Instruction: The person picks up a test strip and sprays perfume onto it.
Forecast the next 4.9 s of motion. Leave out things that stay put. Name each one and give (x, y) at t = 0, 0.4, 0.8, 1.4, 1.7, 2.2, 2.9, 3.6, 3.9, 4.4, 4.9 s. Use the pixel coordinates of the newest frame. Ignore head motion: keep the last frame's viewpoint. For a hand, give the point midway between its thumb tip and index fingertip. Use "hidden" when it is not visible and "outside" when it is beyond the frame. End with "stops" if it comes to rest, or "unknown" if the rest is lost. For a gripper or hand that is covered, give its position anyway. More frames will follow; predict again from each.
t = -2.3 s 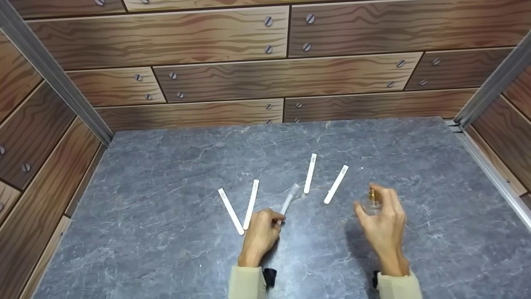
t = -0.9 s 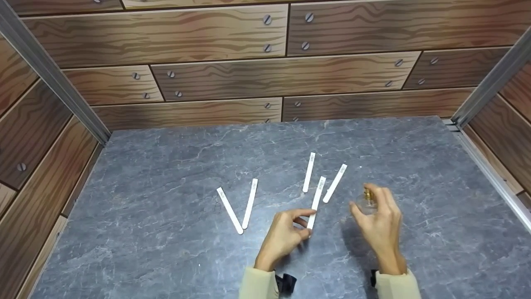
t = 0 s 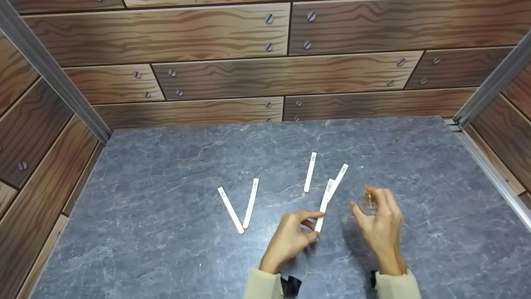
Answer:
white paper test strip: (324, 205) (324, 206) (324, 206) (323, 205) (322, 205) (323, 205) (322, 205) (321, 204) (320, 204) (318, 203) (313, 201)

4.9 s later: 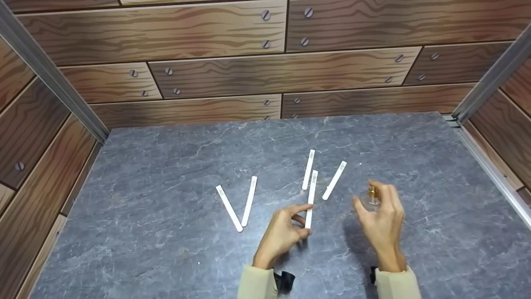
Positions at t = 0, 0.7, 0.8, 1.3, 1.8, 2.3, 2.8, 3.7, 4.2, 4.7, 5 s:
white paper test strip: (311, 199) (306, 192) (306, 190) (301, 183) (298, 176) (301, 172) (297, 173) stops
left hand: (317, 221) (314, 213) (314, 211) (309, 205) (308, 199) (305, 195) (304, 191) (296, 191) (287, 194) (279, 195) (276, 196)

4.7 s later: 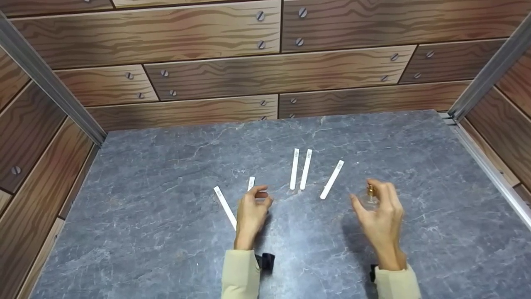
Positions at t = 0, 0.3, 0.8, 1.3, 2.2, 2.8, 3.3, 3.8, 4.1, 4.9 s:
white paper test strip: (251, 184) (251, 184) (251, 184) (251, 184) (251, 184) (244, 200) (243, 203) (251, 202) (259, 204) (264, 195)
left hand: (277, 195) (274, 196) (267, 199) (259, 200) (254, 211) (250, 211) (251, 212) (256, 218) (260, 214) (272, 210)

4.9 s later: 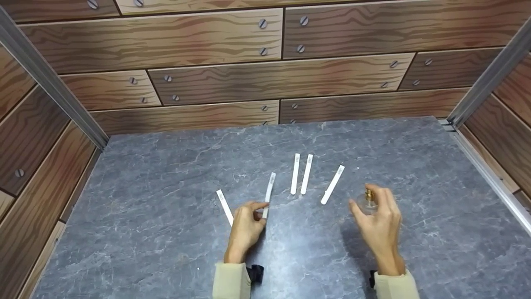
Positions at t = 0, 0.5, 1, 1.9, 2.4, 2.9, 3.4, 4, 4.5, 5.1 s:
white paper test strip: (268, 198) (282, 197) (296, 200) (312, 206) (312, 206) (312, 206) (314, 206) (315, 207) (313, 206) (310, 205)
left hand: (273, 214) (288, 217) (300, 221) (315, 228) (315, 227) (315, 227) (316, 228) (317, 229) (314, 227) (312, 227)
right hand: (362, 197) (360, 197) (356, 198) stops

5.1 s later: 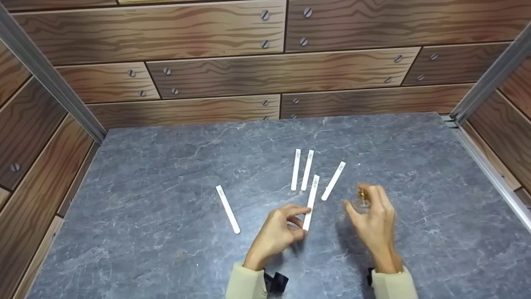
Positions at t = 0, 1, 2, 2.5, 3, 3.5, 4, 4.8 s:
white paper test strip: (311, 202) (300, 194) (292, 188) (289, 186) (287, 184) (286, 184) (285, 178) (283, 168)
left hand: (313, 223) (306, 214) (300, 208) (298, 204) (296, 202) (296, 199) (295, 196) (285, 191)

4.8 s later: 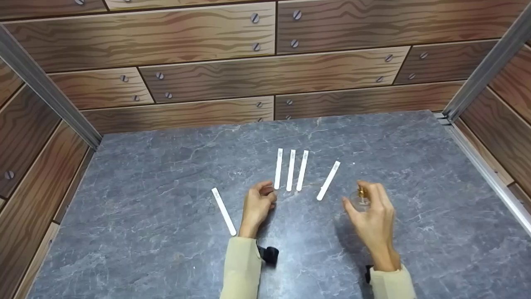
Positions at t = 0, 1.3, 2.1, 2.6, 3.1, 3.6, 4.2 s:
left hand: (281, 192) (258, 201) (233, 211) (228, 216) (234, 217) (234, 218) (237, 220)

